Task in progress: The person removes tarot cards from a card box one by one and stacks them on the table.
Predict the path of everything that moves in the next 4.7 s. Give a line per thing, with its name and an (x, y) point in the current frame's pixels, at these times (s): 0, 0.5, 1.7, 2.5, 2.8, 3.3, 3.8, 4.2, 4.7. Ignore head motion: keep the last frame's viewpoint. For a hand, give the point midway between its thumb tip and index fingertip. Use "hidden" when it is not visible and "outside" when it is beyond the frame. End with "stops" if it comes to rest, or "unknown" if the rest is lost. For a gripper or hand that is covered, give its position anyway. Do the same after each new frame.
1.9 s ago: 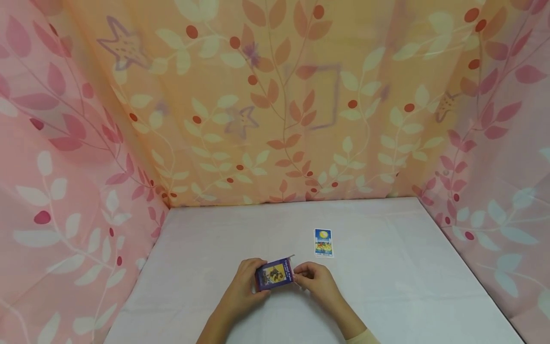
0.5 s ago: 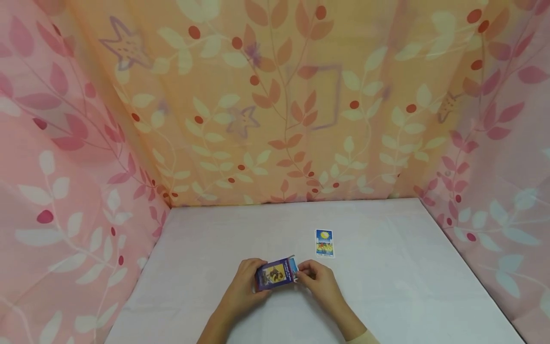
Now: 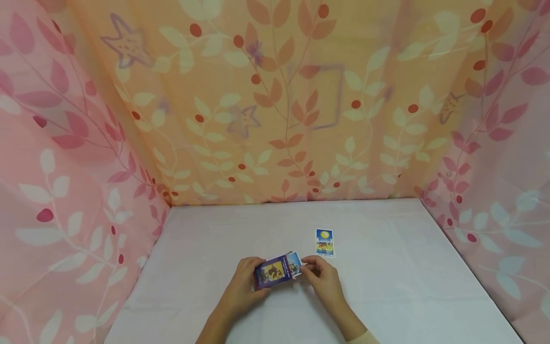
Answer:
tarot card with blue and white figure: (292, 265) (294, 263) (299, 260) (300, 258) (303, 257) (305, 255) (311, 252) (313, 250) (316, 248)
right hand: (300, 267) (304, 264) (312, 258) (317, 255) (321, 251) (323, 245) (325, 239) (325, 237) (327, 234)

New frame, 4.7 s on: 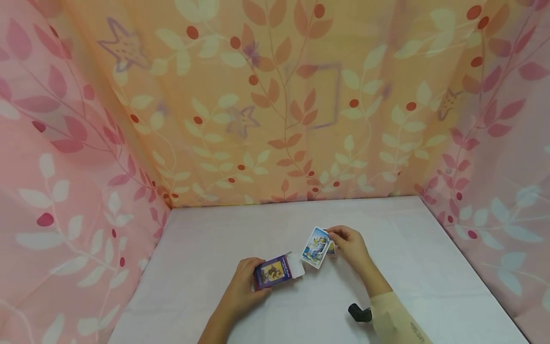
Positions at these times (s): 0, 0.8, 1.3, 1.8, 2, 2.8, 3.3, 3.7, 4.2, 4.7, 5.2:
tarot card with blue and white figure: (316, 247) (320, 239) (323, 240) stops

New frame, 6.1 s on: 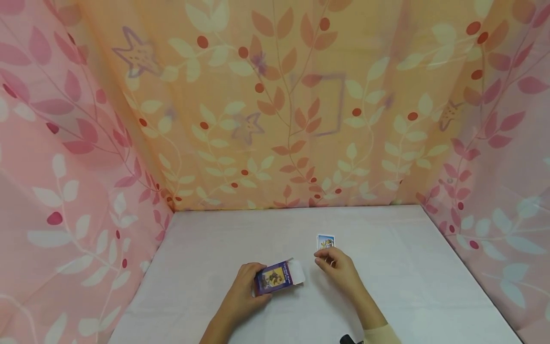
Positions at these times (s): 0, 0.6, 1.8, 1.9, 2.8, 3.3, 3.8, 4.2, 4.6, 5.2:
right hand: (316, 260) (308, 270) (299, 280) (298, 280) (295, 281) (295, 282) (295, 283) (295, 283) (296, 282) (300, 278)

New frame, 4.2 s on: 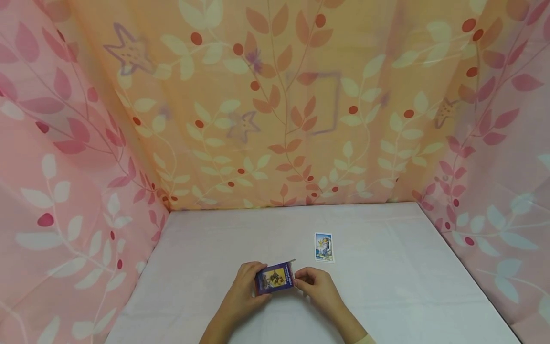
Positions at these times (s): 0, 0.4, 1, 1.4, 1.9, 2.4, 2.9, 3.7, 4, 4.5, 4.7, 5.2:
tarot card with red figure on green grass: hidden (291, 270) (292, 269) (293, 269) (295, 268) (296, 266) (294, 268) (295, 268) (293, 268) (297, 265) (298, 263) (302, 261)
right hand: (292, 282) (293, 281) (297, 277) (299, 274) (304, 270) (306, 267) (303, 271) (304, 270) (300, 271) (309, 264) (312, 261) (319, 257)

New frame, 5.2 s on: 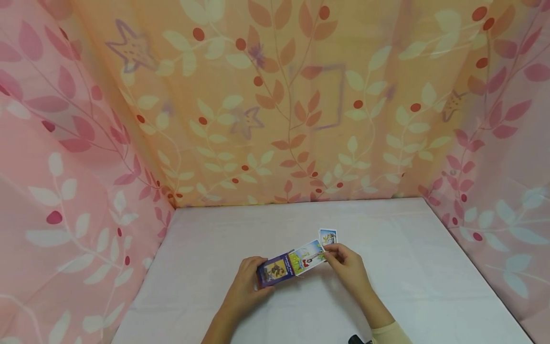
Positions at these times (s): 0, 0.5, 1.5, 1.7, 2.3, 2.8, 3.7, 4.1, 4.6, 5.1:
tarot card with red figure on green grass: (307, 257) (314, 251) (323, 241) (324, 240) stops
right hand: (324, 254) (332, 245) (337, 229) (336, 227) (336, 224) (336, 224) (332, 226) stops

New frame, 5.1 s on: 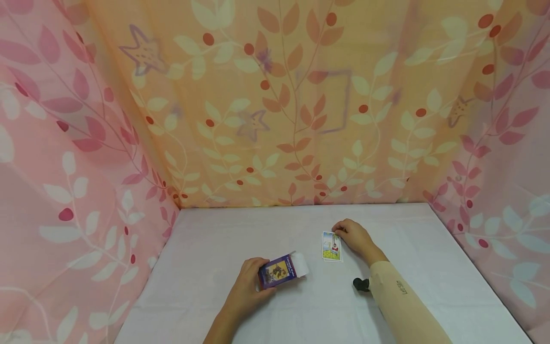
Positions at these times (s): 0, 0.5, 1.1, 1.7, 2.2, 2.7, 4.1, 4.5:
right hand: (335, 233) (336, 233) (334, 241) (320, 256) (314, 263) (307, 271) (299, 277) (300, 279)

